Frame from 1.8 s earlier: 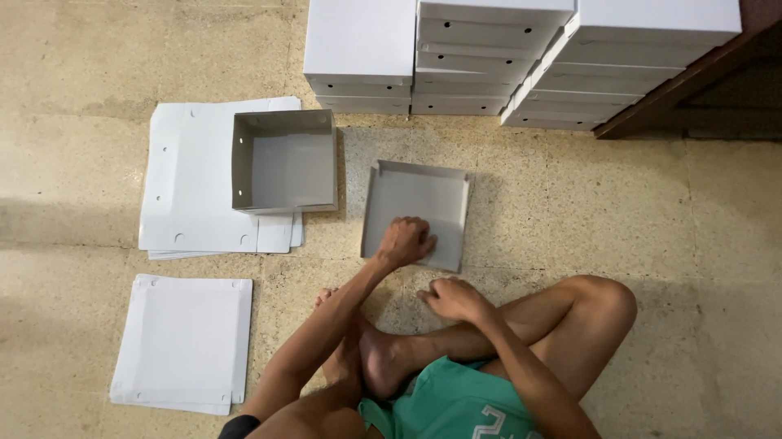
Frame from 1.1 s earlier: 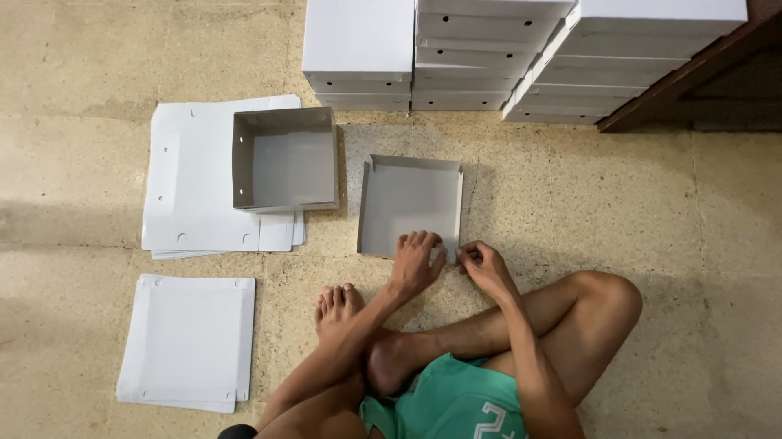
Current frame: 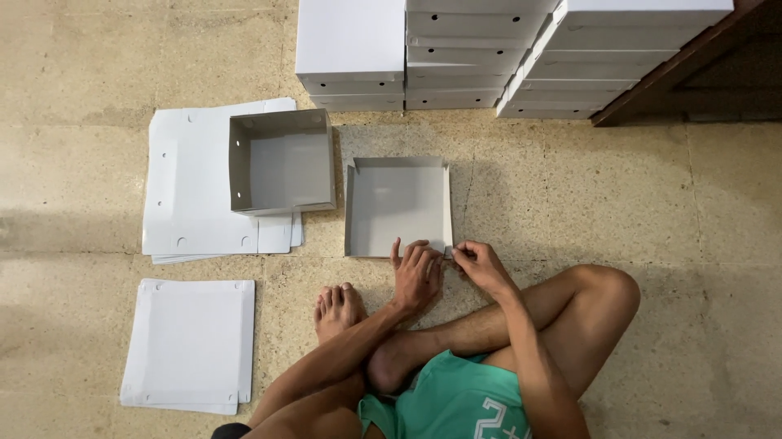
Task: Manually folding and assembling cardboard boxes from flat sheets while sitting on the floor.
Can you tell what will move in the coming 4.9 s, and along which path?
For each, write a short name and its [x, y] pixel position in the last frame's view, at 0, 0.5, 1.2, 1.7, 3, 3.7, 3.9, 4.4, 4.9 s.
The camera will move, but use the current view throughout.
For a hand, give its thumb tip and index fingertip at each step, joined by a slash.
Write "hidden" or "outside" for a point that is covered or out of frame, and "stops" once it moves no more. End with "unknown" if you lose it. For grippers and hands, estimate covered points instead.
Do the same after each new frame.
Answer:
shallow grey cardboard box lid: [398, 207] [396, 207] [394, 205] [394, 206] [392, 206] [400, 213] [412, 219] stops
left hand: [439, 258]/[439, 258] [439, 260]/[441, 252] [438, 254]/[441, 248] [437, 254]/[440, 250] [437, 255]/[442, 248] [435, 267]/[436, 254] [363, 288]/[354, 272] [371, 271]/[364, 283] [372, 265]/[362, 275]
right hand: [451, 250]/[451, 260] [450, 249]/[450, 257] [445, 246]/[443, 254] [445, 248]/[444, 255] [447, 249]/[443, 255] [447, 259]/[454, 270] [458, 263]/[466, 276] [463, 269]/[473, 282] [457, 270]/[470, 274]

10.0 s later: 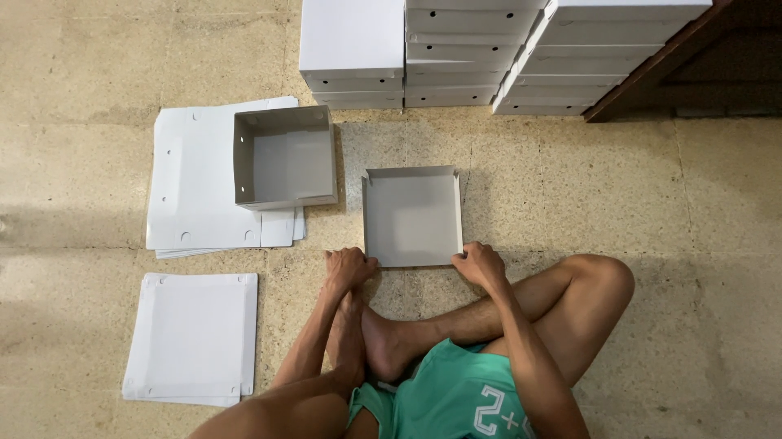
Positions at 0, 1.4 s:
shallow grey cardboard box lid: [412, 217] [413, 236]
left hand: [369, 263]/[362, 271] [457, 196]/[455, 194]
right hand: [459, 258]/[469, 270] [472, 208]/[468, 214]

